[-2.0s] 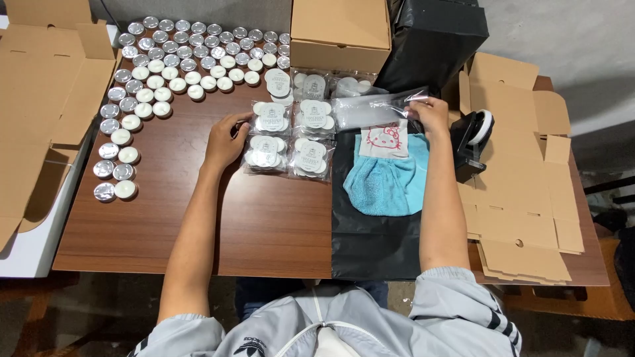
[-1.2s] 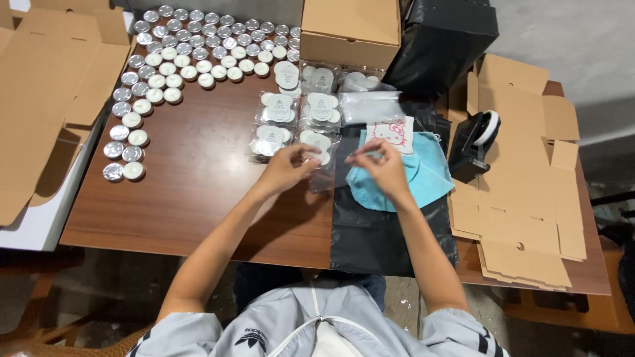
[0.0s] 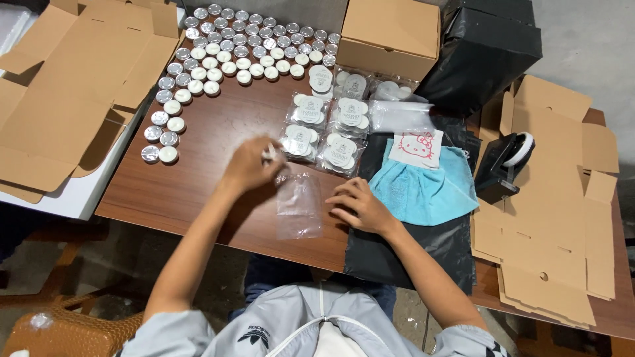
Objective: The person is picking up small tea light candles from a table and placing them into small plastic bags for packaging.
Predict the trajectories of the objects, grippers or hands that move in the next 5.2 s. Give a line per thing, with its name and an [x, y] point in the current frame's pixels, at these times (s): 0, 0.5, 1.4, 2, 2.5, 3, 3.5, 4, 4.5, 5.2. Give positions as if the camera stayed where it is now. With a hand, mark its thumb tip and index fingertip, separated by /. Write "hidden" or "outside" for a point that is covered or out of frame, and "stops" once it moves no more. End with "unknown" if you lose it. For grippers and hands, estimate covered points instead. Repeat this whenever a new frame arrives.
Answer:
white tea light candle: [271, 73] [275, 81] [272, 134] [260, 143] [376, 182] [385, 188] [396, 188] [395, 186] [400, 183] [397, 190]
left hand: [283, 162]/[281, 150] [275, 95]/[278, 85] [249, 90]/[253, 75] [262, 154]/[260, 135] [373, 191]/[376, 173] [377, 201]/[372, 184] [375, 199]/[370, 189] stops
right hand: [331, 210]/[328, 202] [341, 196]/[339, 192] [346, 190]/[345, 188] [414, 164]/[416, 158] [420, 180]/[423, 171] [384, 194]/[385, 180] [390, 194]/[392, 181] [390, 194]/[392, 181] [392, 190]/[395, 176] [391, 198]/[393, 183]

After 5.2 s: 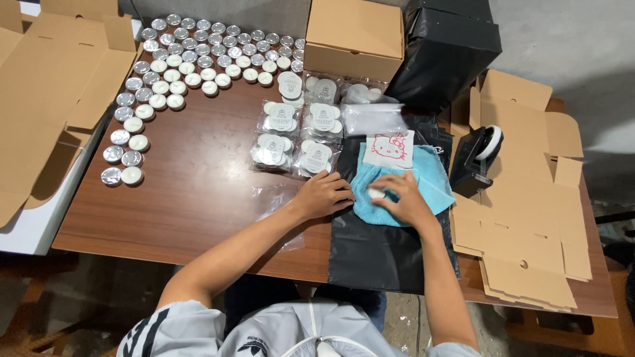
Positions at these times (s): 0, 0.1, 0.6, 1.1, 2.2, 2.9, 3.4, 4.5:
right hand: [371, 202]/[371, 187] [373, 194]/[374, 179] [375, 192]/[379, 176] [370, 195]/[371, 182] [368, 208]/[370, 189] [372, 202]/[374, 183] [372, 190]/[377, 175] [366, 200]/[367, 186]

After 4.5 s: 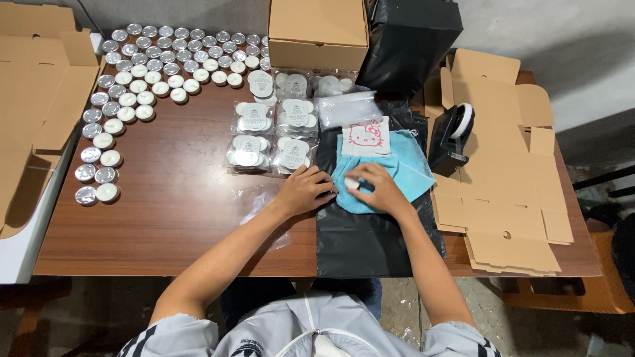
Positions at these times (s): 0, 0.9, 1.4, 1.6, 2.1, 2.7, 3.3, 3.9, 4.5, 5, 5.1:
white tea light candle: [352, 183] [355, 172] [355, 174] [354, 181] [355, 174] [358, 172] [357, 175] [358, 177] [362, 173] [350, 183] [352, 177]
left hand: [337, 193]/[330, 192] [336, 193]/[331, 191] [337, 193]/[330, 191] [337, 193]/[330, 191] [337, 193]/[330, 191] [321, 167]/[321, 164] [250, 130]/[258, 155] [287, 142]/[278, 158] [337, 198]/[339, 190] stops
right hand: [347, 191]/[347, 176] [353, 183]/[356, 167] [354, 184]/[357, 168] [350, 191]/[354, 169] [353, 185]/[356, 170] [352, 179]/[356, 163] [349, 182]/[357, 160] [291, 247]/[278, 226] [359, 184]/[362, 165] [353, 186]/[345, 169] [350, 185]/[349, 164]

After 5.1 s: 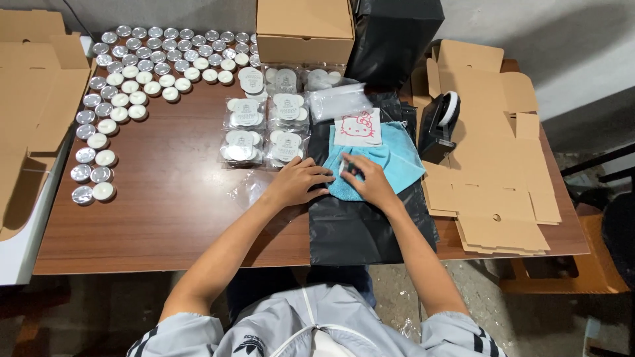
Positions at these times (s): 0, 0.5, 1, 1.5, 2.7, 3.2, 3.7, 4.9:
white tea light candle: [343, 167] [357, 163] [345, 172] [347, 171] [351, 170] [349, 174] [356, 164] [349, 164]
right hand: [342, 174]/[340, 154] [353, 174]/[361, 151] [343, 181]/[340, 167] [346, 181]/[347, 163] [351, 178]/[348, 159] [344, 182]/[342, 165] [351, 174]/[354, 157] [346, 172]/[347, 159]

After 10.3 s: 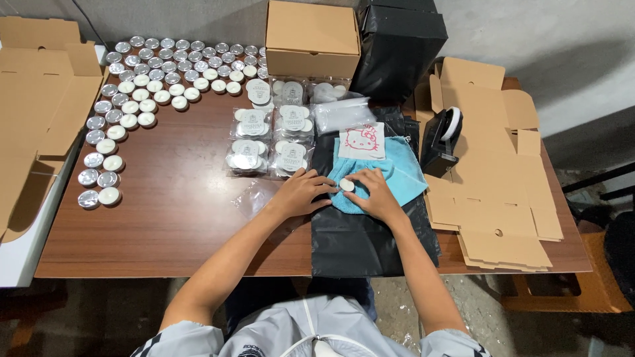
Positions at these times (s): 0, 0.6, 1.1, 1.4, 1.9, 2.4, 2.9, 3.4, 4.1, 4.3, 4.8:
white tea light candle: [347, 185] [353, 185] [351, 186] [363, 177] [354, 183] [351, 183] [356, 183] [355, 180] [353, 183] [353, 185] [360, 176]
right hand: [345, 193]/[346, 178] [352, 195]/[352, 177] [348, 193]/[348, 178] [358, 184]/[364, 165] [357, 182]/[350, 173] [350, 191]/[350, 176] [352, 192]/[357, 174] [351, 186]/[353, 173] [351, 190]/[353, 178] [349, 190]/[348, 178] [358, 186]/[364, 166]

